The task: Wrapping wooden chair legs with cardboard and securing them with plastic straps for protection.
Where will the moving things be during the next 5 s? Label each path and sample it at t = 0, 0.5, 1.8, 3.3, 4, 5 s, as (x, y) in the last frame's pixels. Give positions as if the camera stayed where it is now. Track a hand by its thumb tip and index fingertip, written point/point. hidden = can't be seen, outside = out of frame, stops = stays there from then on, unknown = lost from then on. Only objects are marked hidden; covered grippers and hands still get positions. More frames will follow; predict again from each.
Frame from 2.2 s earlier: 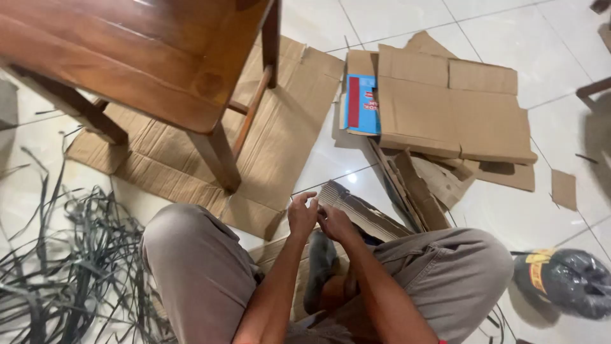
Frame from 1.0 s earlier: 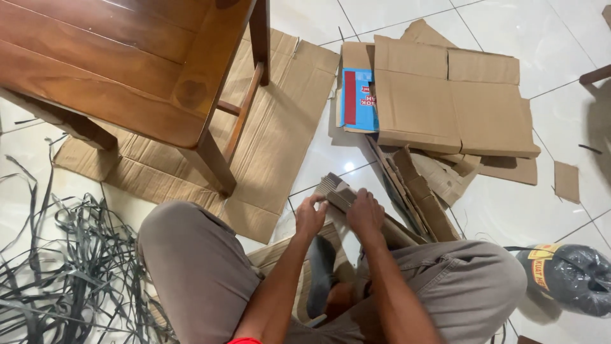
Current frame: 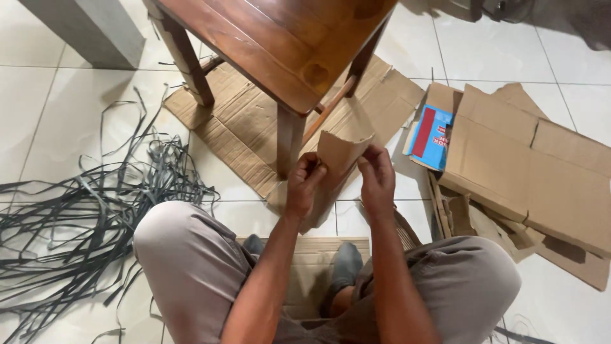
folded brown cardboard strip: (330, 177) (289, 152) (281, 137) (286, 128) (286, 126) (281, 135)
left hand: (325, 168)/(319, 159) (274, 149)/(272, 139) (269, 124)/(272, 124) (275, 110)/(285, 110) (282, 119)/(285, 113) (295, 151)/(250, 112)
right hand: (359, 161)/(360, 147) (317, 136)/(319, 133) (305, 127)/(310, 118) (277, 132)/(296, 129) (280, 128)/(300, 139) (276, 145)/(308, 133)

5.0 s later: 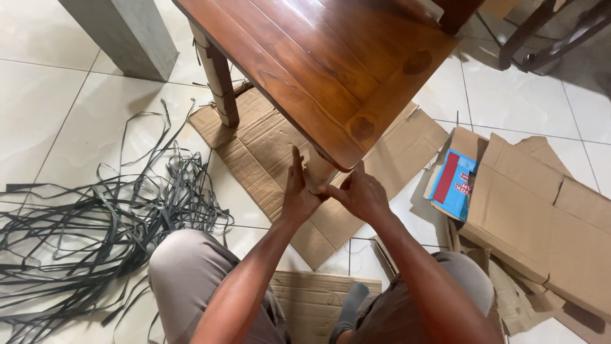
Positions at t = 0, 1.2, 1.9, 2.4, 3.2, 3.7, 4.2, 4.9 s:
short black plastic strap: hidden hidden hidden hidden hidden (262, 219) (292, 243) (311, 226)
long black plastic strap: hidden hidden (229, 211) (256, 231) (266, 231) stops
left hand: (332, 191)/(292, 149) (237, 247)/(228, 237) (248, 231)/(249, 224) (290, 257)/(288, 255) (246, 243)/(240, 236) (273, 232)/(274, 228) (315, 279)/(316, 277) (300, 214)/(301, 213)
right hand: (317, 187)/(349, 176) (285, 264)/(295, 253) (282, 252)/(288, 245) (280, 234)/(279, 231) (286, 259)/(287, 253) (284, 233)/(285, 237) (301, 217)/(298, 223) (313, 227)/(318, 233)

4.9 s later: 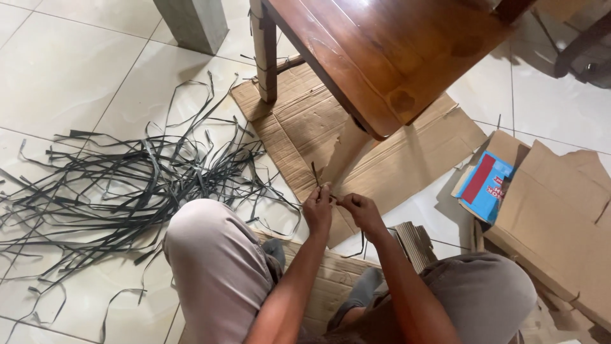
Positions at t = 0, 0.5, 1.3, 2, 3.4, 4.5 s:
folded brown cardboard strip: (347, 153) (353, 144) (360, 140) (358, 140) stops
short black plastic strap: (336, 199) (391, 155) (407, 142) (392, 190) (342, 127) (345, 141)
left hand: (327, 186)/(328, 187) (372, 152)/(335, 124) (387, 145)/(366, 128) (379, 150)/(363, 129) (341, 129)/(339, 132) (344, 143)/(345, 146)
right hand: (338, 198)/(342, 205) (407, 159)/(412, 163) (403, 131)/(406, 141) (364, 150)/(374, 142) (358, 150)/(363, 131) (355, 152)/(371, 151)

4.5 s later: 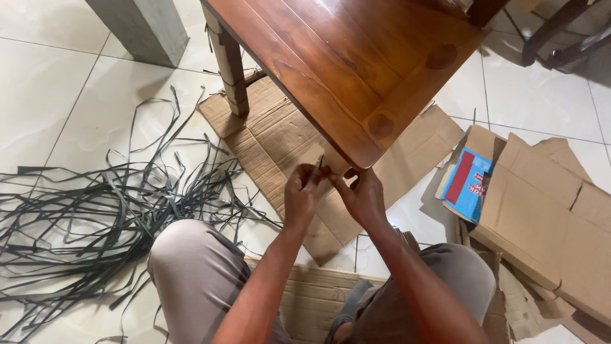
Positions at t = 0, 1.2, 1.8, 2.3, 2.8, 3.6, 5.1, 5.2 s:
short black plastic strap: (321, 166) (335, 186) stops
left hand: (319, 170)/(321, 173) (332, 199)/(334, 199) (329, 206)/(331, 200) (328, 189)/(326, 182) (330, 189)/(327, 193) (333, 190)/(332, 194) (330, 184)/(328, 183) (332, 183)/(331, 180)
right hand: (332, 178)/(350, 173) (334, 225)/(332, 215) (332, 188)/(336, 184) (338, 197)/(339, 194) (345, 206)/(341, 205) (348, 213)/(345, 208) (335, 192)/(336, 193) (336, 191)/(337, 193)

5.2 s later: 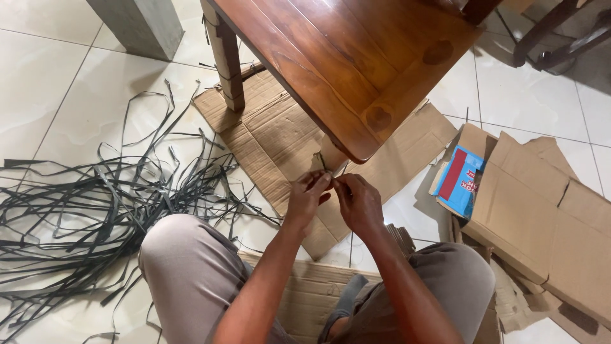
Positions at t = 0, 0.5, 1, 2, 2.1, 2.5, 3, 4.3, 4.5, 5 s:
short black plastic strap: (330, 176) (336, 170) (333, 177) (334, 165) stops
left hand: (330, 175)/(328, 173) (332, 181)/(338, 172) (331, 182)/(323, 183) (301, 156)/(307, 161) (300, 155)/(306, 163) (304, 142)/(302, 151) (310, 148)/(308, 156) (320, 163)/(311, 158) (336, 165)/(324, 160) (336, 162)/(325, 161)
right hand: (334, 183)/(335, 185) (337, 181)/(340, 184) (340, 178)/(342, 183) (356, 169)/(355, 176) (352, 169)/(350, 177) (365, 158)/(365, 168) (368, 147)/(366, 143) (342, 168)/(345, 169) (342, 170)/(347, 169) (345, 172)/(338, 167)

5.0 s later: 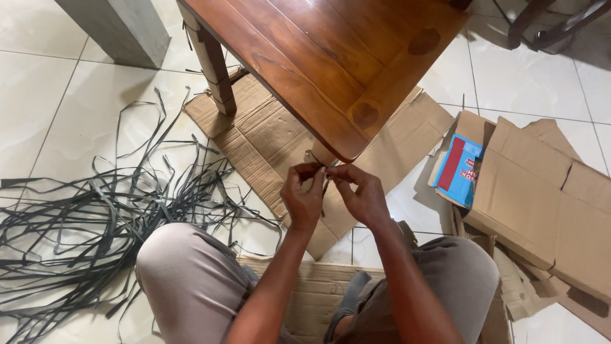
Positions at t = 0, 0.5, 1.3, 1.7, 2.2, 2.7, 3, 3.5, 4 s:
left hand: (327, 168)/(315, 168) (323, 169)/(324, 168) (323, 173)/(327, 172) (324, 174)/(325, 174) (322, 173)/(323, 173) (324, 177)/(324, 176) (322, 176)/(326, 176) (323, 175)/(323, 176) (324, 175)/(319, 175)

